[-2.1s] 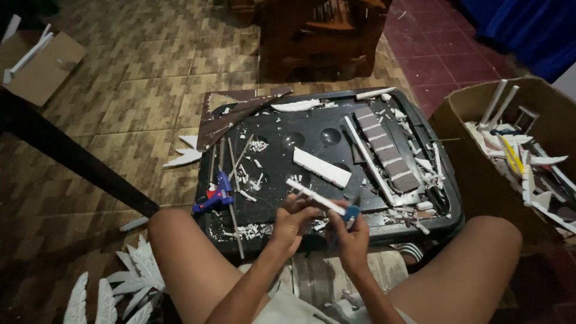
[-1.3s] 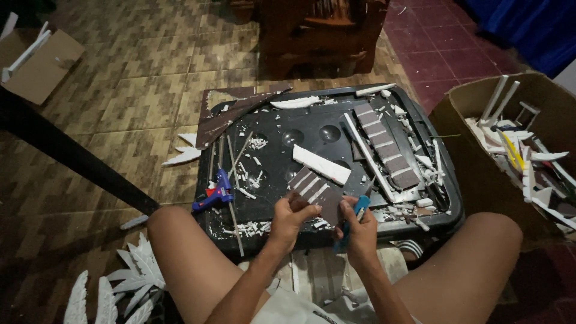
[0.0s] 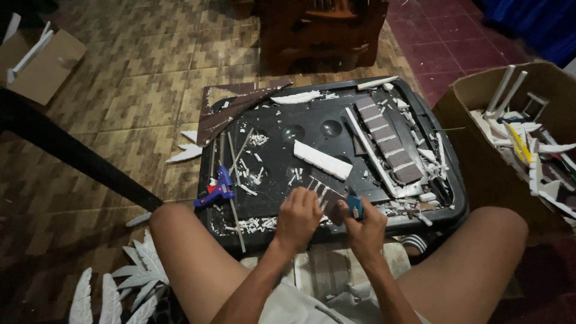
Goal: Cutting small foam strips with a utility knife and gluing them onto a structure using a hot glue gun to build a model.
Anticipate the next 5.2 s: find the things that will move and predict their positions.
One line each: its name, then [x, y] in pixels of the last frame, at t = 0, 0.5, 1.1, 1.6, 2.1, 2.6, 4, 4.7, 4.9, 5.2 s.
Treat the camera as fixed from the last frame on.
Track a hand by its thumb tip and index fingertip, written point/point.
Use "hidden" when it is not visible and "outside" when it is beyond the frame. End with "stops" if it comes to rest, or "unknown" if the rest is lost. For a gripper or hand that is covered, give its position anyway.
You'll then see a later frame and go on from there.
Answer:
short brown foam piece with white grooves: [326, 199] [326, 198] [324, 208] [325, 211] [320, 214] [327, 219] [328, 217] [323, 217] [323, 215] [325, 211]
left hand: [317, 199]/[314, 200] [325, 205]/[329, 189] [319, 210]/[323, 195] [318, 206]/[323, 199] [323, 223]/[324, 206] [321, 208]/[327, 200] [320, 203]/[326, 205] [308, 194]/[314, 188] [305, 192]/[304, 176] [313, 195]/[314, 185]
right hand: [338, 204]/[344, 209] [338, 204]/[342, 202] [332, 215]/[332, 211] [334, 209]/[337, 212] [331, 215]/[334, 209] [337, 210]/[338, 206] [341, 208]/[343, 204] [339, 209]/[340, 205] [342, 208]/[342, 204] [347, 202]/[347, 194]

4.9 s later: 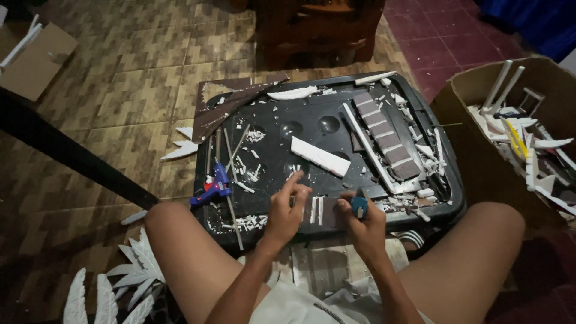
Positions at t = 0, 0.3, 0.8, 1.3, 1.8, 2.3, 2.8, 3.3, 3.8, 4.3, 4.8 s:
short brown foam piece with white grooves: [321, 212] [323, 208] [325, 202] [328, 200] [326, 201] [314, 201] [312, 196] stops
blue utility knife: [359, 207] [364, 198] [376, 194] [378, 192] [373, 192] [355, 194] [334, 206] [333, 205] [332, 206] [324, 206] [321, 207]
left hand: [303, 188]/[302, 173] [311, 192]/[312, 182] [304, 187]/[302, 180] [305, 187]/[302, 182] [305, 189]/[301, 181] [310, 196]/[306, 184] [322, 208]/[313, 186] [323, 207]/[312, 187] [320, 207]/[313, 187] [321, 206]/[313, 188] [316, 203]/[313, 187]
right hand: [340, 205]/[340, 200] [345, 198]/[345, 190] [357, 191]/[357, 185] [360, 190]/[359, 185] [353, 192]/[354, 192] [346, 206]/[351, 193] [333, 216]/[330, 197] [333, 215]/[329, 197] [332, 217]/[329, 200] [329, 219]/[322, 200] [328, 221]/[319, 199]

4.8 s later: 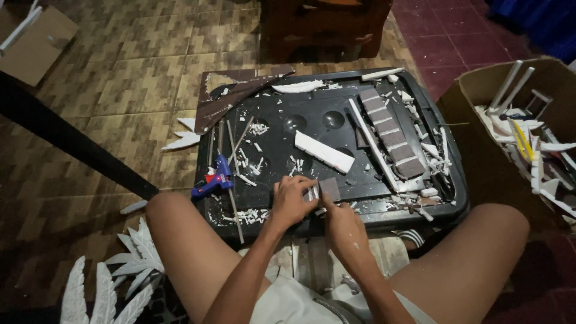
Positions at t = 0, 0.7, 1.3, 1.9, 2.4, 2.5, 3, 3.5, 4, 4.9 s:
blue utility knife: [324, 203] [322, 203] [323, 201] [326, 202] [326, 202] [326, 202] [328, 205] [330, 206] [331, 210] [330, 215]
right hand: [331, 217]/[322, 195] [331, 219]/[322, 197] [330, 211]/[320, 203] [333, 218]/[325, 204] [335, 217]/[328, 210] [335, 218]/[327, 209] [336, 224]/[331, 212] [339, 225]/[333, 210] [336, 224]/[331, 212] [335, 230]/[329, 212]

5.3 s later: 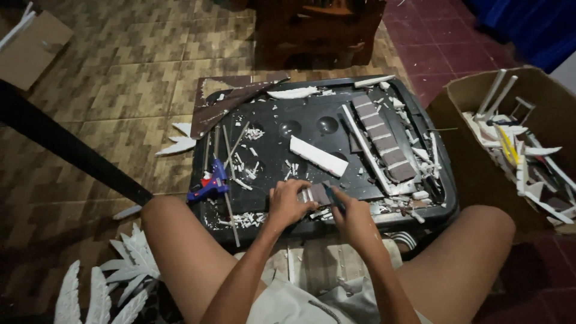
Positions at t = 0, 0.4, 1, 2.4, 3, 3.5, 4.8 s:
right hand: [336, 211]/[332, 190] [330, 210]/[326, 193] [331, 208]/[326, 197] [334, 203]/[332, 200] [334, 203]/[331, 202] [335, 212]/[334, 211] [337, 219]/[334, 216]

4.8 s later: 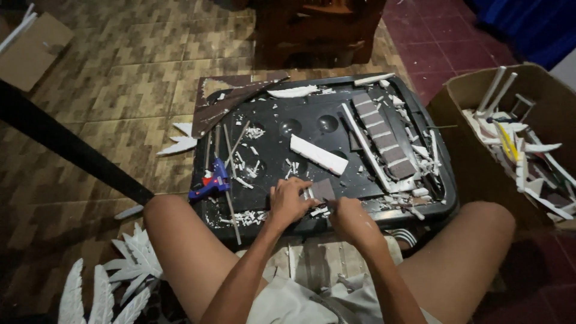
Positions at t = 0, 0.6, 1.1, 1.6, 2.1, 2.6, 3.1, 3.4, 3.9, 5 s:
blue utility knife: [329, 205] [331, 210] [328, 212] [329, 220] [329, 222] [330, 220] [322, 203] [319, 202] [320, 197] [326, 213]
right hand: [336, 218]/[334, 214] [334, 224]/[332, 216] [331, 226]/[330, 215] [333, 233]/[329, 216] [332, 231]/[329, 214] [334, 233]/[334, 216] [325, 222]/[324, 201] [324, 222]/[320, 203] [331, 212]/[324, 207] [335, 229]/[331, 227]

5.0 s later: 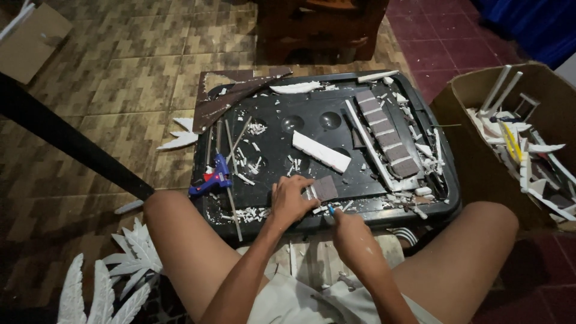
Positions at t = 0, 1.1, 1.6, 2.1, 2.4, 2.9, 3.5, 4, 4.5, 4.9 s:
blue utility knife: [331, 211] [333, 193] [333, 194] [337, 206] [334, 209] [333, 212] [333, 213] [332, 213] [328, 203] [324, 198]
right hand: [340, 227]/[336, 226] [339, 205]/[332, 192] [341, 207]/[334, 196] [343, 222]/[336, 207] [341, 224]/[339, 209] [341, 229]/[339, 212] [341, 229]/[337, 217] [340, 230]/[336, 215] [334, 223]/[332, 204] [332, 219]/[327, 199]

